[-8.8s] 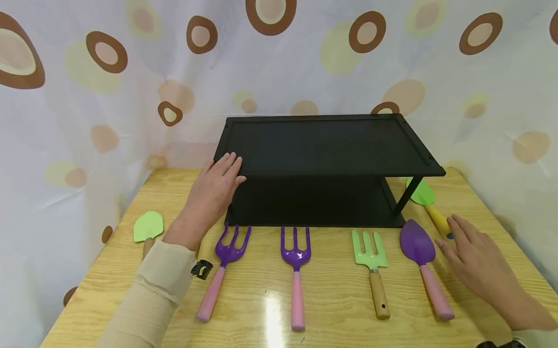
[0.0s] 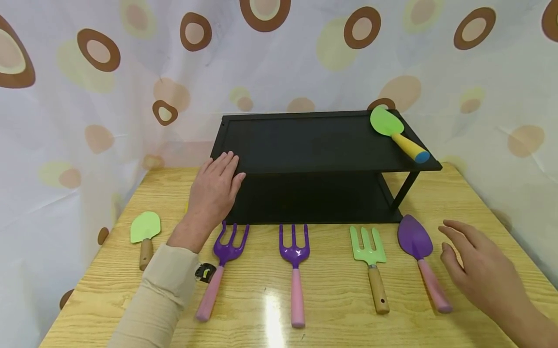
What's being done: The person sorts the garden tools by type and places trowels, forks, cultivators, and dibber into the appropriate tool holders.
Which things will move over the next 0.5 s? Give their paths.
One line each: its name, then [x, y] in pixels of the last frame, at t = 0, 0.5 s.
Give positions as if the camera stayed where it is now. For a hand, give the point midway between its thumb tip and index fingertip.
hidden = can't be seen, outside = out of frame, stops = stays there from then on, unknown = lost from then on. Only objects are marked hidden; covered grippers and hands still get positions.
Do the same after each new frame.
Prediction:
right hand: [442, 235] [426, 257]

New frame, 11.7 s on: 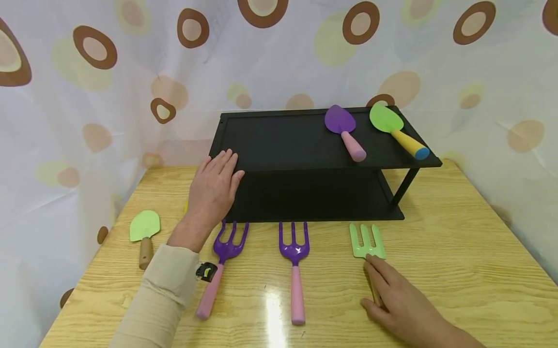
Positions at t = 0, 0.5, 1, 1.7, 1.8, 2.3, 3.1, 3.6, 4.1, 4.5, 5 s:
green garden fork with wooden handle: [371, 262] [371, 261] [368, 262] [368, 258] [370, 254] [376, 235] [377, 216] [374, 206] [371, 198] [369, 192] [368, 190]
right hand: [365, 276] [370, 276] [372, 277] [377, 271] [378, 267] [384, 244] [380, 225] [374, 213] [372, 206] [369, 200] [368, 196]

